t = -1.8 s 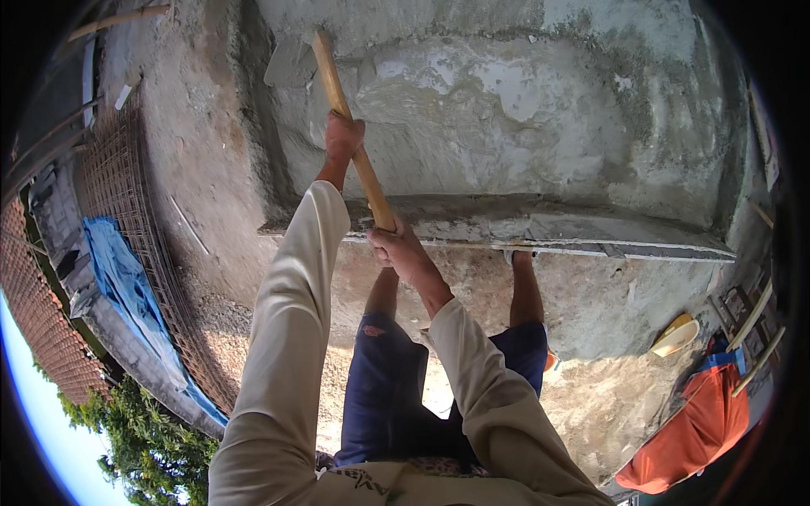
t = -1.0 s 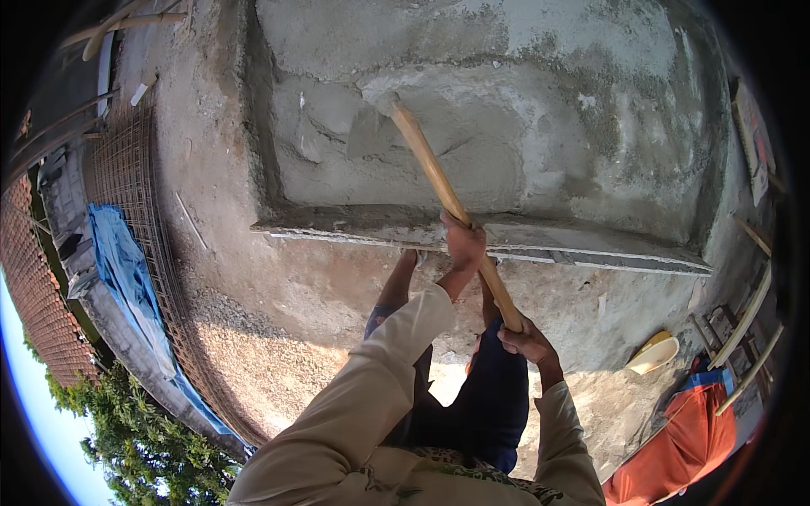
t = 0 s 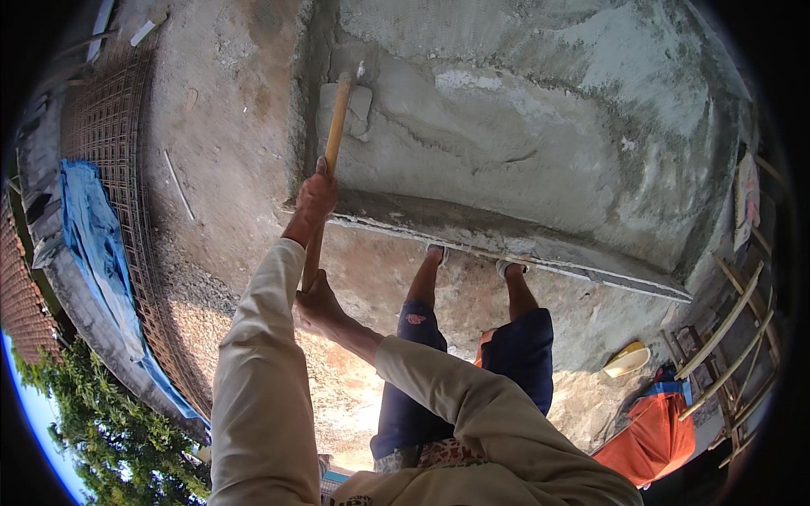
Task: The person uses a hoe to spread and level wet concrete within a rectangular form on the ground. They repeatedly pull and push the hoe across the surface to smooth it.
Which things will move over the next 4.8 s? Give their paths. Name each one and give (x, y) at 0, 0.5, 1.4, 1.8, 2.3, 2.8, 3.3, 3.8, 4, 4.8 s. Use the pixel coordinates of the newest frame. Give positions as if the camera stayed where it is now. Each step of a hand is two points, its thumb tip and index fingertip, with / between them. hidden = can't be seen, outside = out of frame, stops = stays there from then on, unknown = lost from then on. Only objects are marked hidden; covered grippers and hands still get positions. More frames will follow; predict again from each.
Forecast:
hoe with yellow-brown wooden handle: (332, 152) (410, 185) (533, 185) (555, 182) (600, 226) (601, 236) (508, 145) (569, 236) (536, 198) (531, 208)
left hand: (333, 178)/(317, 156) (428, 188)/(408, 189) (540, 199)/(534, 200) (556, 198)/(547, 204) (598, 254)/(596, 254) (602, 259)/(600, 262) (504, 151)/(502, 163) (588, 270)/(574, 268) (555, 230)/(540, 227) (552, 225)/(539, 222)
right hand: (289, 291)/(304, 282) (468, 287)/(466, 274) (569, 310)/(561, 296) (575, 284)/(570, 276) (604, 338)/(598, 322) (605, 341)/(601, 325) (527, 254)/(520, 244) (606, 360)/(604, 339) (578, 327)/(574, 307) (580, 306)/(577, 294)

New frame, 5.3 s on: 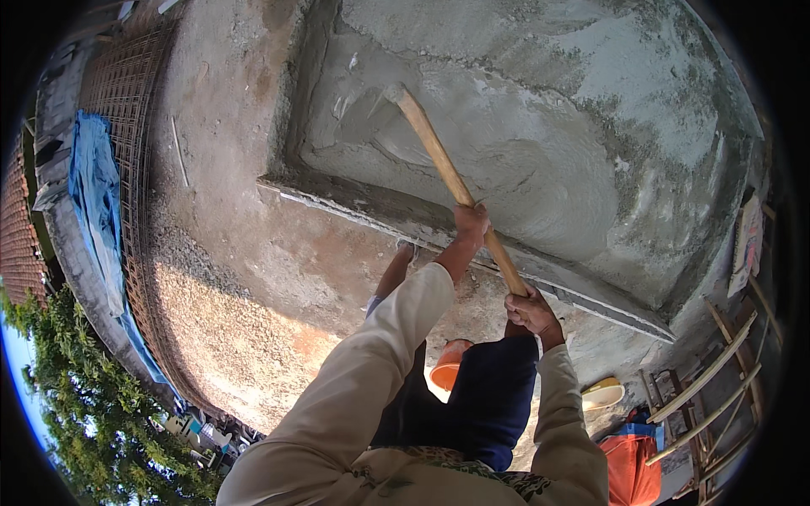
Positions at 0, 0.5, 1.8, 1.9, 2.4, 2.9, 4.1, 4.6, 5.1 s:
hoe with yellow-brown wooden handle: (451, 175) (373, 154) (530, 213) (498, 182) (591, 261) (569, 194) (365, 177) (438, 191) (575, 253)
left hand: (484, 203)/(474, 206) (407, 165)/(406, 169) (549, 240)/(547, 241) (506, 194)/(502, 197) (602, 284)/(598, 284) (568, 205)/(564, 206) (377, 195)/(359, 198) (449, 198)/(442, 198) (583, 259)/(577, 259)
right hand: (509, 298)/(507, 287) (458, 219)/(458, 215) (577, 330)/(576, 304) (542, 288)/(539, 261) (617, 370)/(618, 344) (581, 301)/(582, 276) (384, 282)/(386, 277) (503, 281)/(499, 242) (619, 348)/(620, 312)

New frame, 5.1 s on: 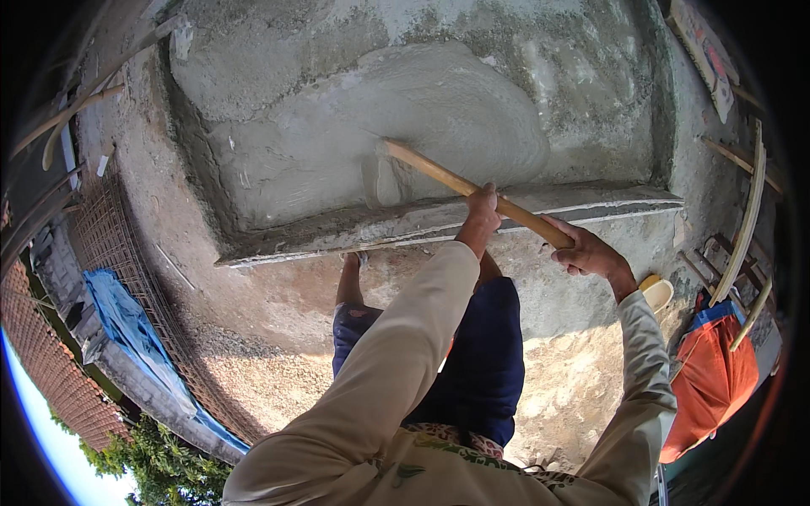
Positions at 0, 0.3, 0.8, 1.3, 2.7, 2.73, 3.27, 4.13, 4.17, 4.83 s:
hoe with yellow-brown wooden handle: (461, 186) (482, 193) (451, 151) (425, 167) (487, 209) (498, 202) (552, 192) (586, 132) stops
left hand: (494, 183)/(490, 186) (518, 208)/(512, 209) (490, 167)/(485, 167) (462, 182)/(458, 183) (550, 283)/(544, 275) (556, 273)/(550, 267) (558, 224)/(543, 206) (227, 353)/(231, 348) (225, 350)/(229, 345) (230, 374)/(236, 371)
right hand: (557, 261)/(544, 219) (568, 306)/(564, 260) (524, 252)/(526, 217) (502, 271)/(502, 232) (545, 357)/(553, 347) (544, 352)/(556, 337) (588, 291)/(602, 260) (482, 344)/(484, 332) (469, 349)/(467, 341) (434, 349)/(434, 338)

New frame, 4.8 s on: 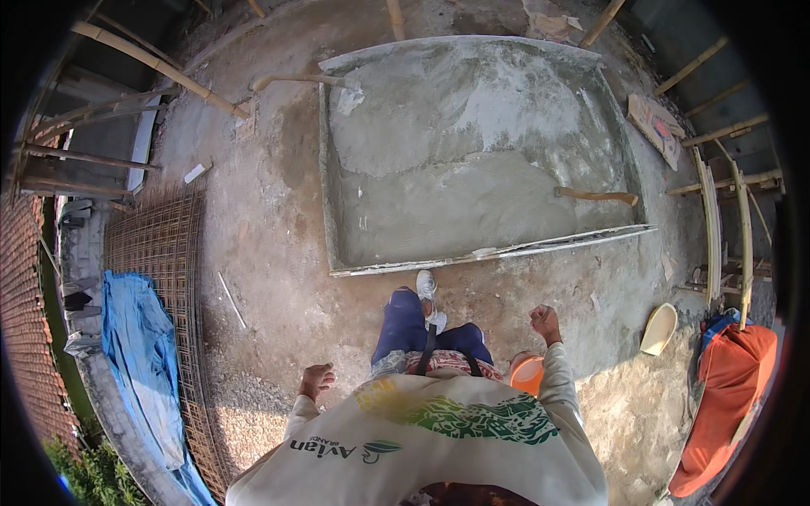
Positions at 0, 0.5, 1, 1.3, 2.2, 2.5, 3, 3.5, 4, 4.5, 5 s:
hoe with pale handle and white-crusted blade: (306, 78) (306, 78) (306, 78) (306, 78) (303, 117) (313, 132) (333, 142) (346, 123) (335, 156) (367, 92) (334, 135)
left hand: (327, 361)/(329, 363) (303, 368)/(309, 368) (187, 270)/(191, 271) (211, 175)/(220, 175) (318, 109)/(316, 112) (319, 127)/(316, 126) (343, 142)/(341, 140) (348, 133)/(348, 126) (335, 162)/(333, 161) (361, 106)/(362, 98) (346, 139)/(341, 139)
right hand: (533, 317)/(531, 310) (487, 357)/(486, 351) (336, 267)/(343, 254) (297, 199)/(313, 193) (256, 138)/(275, 126) (265, 178)/(274, 178) (288, 174)/(294, 176) (292, 179)/(300, 179) (280, 187)/(286, 189) (299, 136)/(306, 137) (293, 168)/(301, 169)

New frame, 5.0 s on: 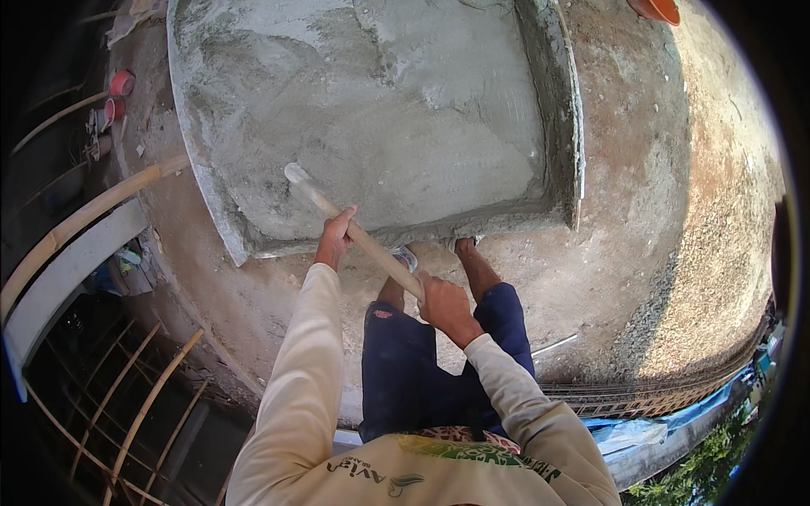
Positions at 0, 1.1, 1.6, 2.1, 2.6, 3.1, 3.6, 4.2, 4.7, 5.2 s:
hoe with pale handle and white-crusted blade: (347, 225) (247, 129) (330, 212) (329, 137) (299, 97) (388, 197) (268, 151) (351, 190) (421, 192) (229, 205)
left hand: (353, 205)/(353, 213) (278, 137)/(249, 115) (364, 211)/(360, 209) (360, 140)/(350, 128) (326, 128)/(305, 88) (423, 202)/(402, 192) (300, 151)/(279, 142) (363, 184)/(355, 187) (441, 189)/(434, 189) (264, 208)/(237, 191)
right hand: (424, 299)/(425, 284) (273, 203)/(282, 190) (399, 302)/(408, 292) (391, 261)/(399, 251) (308, 172)/(314, 161) (449, 318)/(457, 313) (336, 258)/(343, 242) (420, 271)/(425, 255) (505, 338)/(513, 331) (272, 279)/(281, 268)

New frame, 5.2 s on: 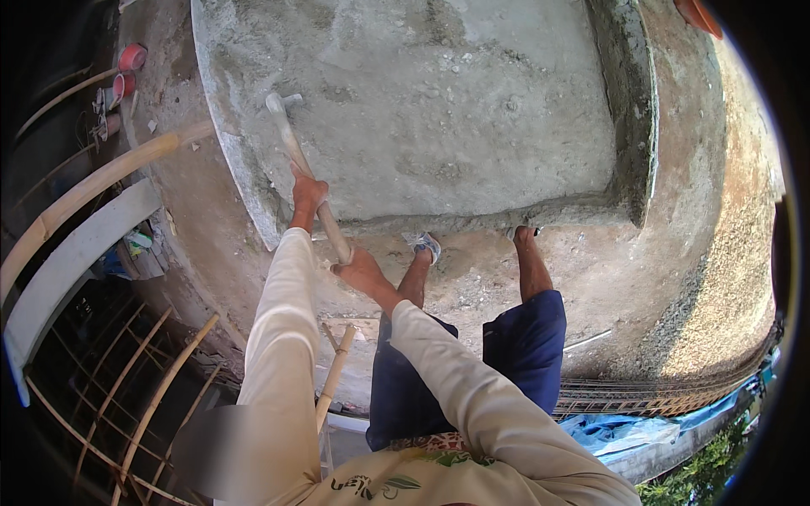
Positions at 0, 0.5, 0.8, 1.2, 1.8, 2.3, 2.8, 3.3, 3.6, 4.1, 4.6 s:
hoe with pale handle and white-crusted blade: (302, 168) (475, 211) (438, 188) (357, 221) (557, 226) (485, 245) (590, 232) (294, 114) (233, 41) (306, 143) (271, 101)
left hand: (334, 178)/(301, 156) (477, 192)/(476, 197) (458, 191)/(451, 193) (366, 206)/(356, 207) (539, 186)/(536, 196) (452, 205)/(453, 216) (578, 205)/(577, 211) (310, 108)/(301, 101) (266, 73)/(226, 49) (323, 171)/(300, 138) (277, 114)/(274, 111)
right hand: (342, 262)/(351, 250) (563, 347)/(572, 337) (511, 341)/(519, 330) (423, 288)/(426, 270) (661, 342)/(663, 330) (613, 321)/(611, 305) (703, 336)/(704, 332) (381, 286)/(389, 277) (285, 157)/(292, 138) (310, 248)/(323, 235) (257, 243)/(263, 236)

